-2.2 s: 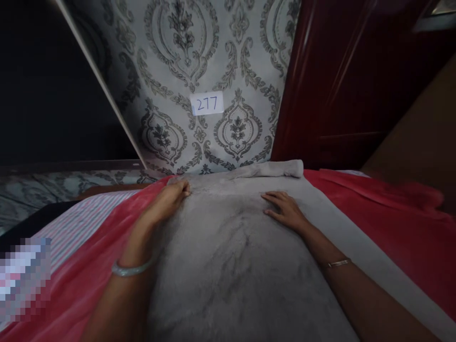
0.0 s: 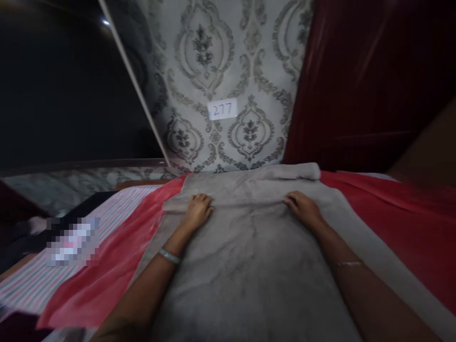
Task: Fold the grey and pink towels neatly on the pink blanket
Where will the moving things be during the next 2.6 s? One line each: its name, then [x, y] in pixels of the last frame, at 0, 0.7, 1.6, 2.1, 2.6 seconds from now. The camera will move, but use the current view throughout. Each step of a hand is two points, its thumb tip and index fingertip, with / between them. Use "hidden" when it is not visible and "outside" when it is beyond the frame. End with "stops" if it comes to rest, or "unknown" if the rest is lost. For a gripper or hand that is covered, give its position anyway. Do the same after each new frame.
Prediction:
grey towel: [246, 237] [255, 236] [255, 236] [252, 221] [253, 231]
left hand: [211, 205]/[212, 203] [208, 201]/[208, 200] [181, 196]/[185, 194] [28, 130]/[45, 130] [156, 143]/[156, 139]
right hand: [285, 200]/[284, 203] [315, 200]/[310, 197] [358, 191]/[349, 191] unknown

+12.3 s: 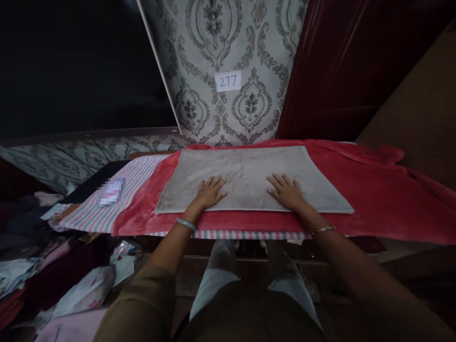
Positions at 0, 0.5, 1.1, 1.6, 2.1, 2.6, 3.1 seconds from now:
left hand: [226, 194]/[226, 182] [239, 180]/[239, 177] [240, 164]/[240, 160] [229, 153]/[229, 152] [212, 150]/[210, 151] stops
right hand: [269, 189]/[268, 179] [260, 179]/[256, 174] [255, 163]/[250, 160] [255, 150]/[254, 149] [254, 150]/[253, 151] [250, 151]/[249, 150] [247, 151]/[246, 151]

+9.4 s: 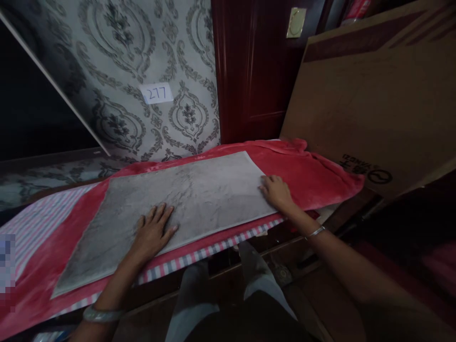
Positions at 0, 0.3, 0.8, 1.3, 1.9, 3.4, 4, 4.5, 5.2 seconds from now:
left hand: [174, 226]/[173, 209] [180, 226]/[180, 209] [203, 208]/[203, 191] [205, 212]/[204, 193] [212, 192]/[209, 179] [123, 190]/[122, 185] [120, 186]/[117, 186] unknown
right hand: [260, 186]/[260, 179] [245, 192]/[241, 181] [227, 176]/[224, 169] [231, 158]/[231, 157] [228, 157]/[232, 160] [218, 174]/[217, 166] [215, 171]/[215, 164] [213, 167]/[214, 161] [225, 169]/[228, 161]

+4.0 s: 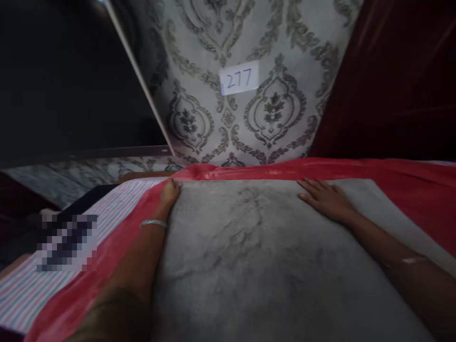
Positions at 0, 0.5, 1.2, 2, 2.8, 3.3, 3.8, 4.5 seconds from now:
grey towel: [267, 252] [267, 252] [267, 252] [267, 252] [267, 252] [260, 247] [241, 245] [256, 244]
right hand: [299, 194]/[297, 182] [298, 189]/[298, 177] [331, 202]/[333, 185] [377, 240]/[368, 217] [368, 182]/[366, 175] [362, 180]/[361, 175] unknown

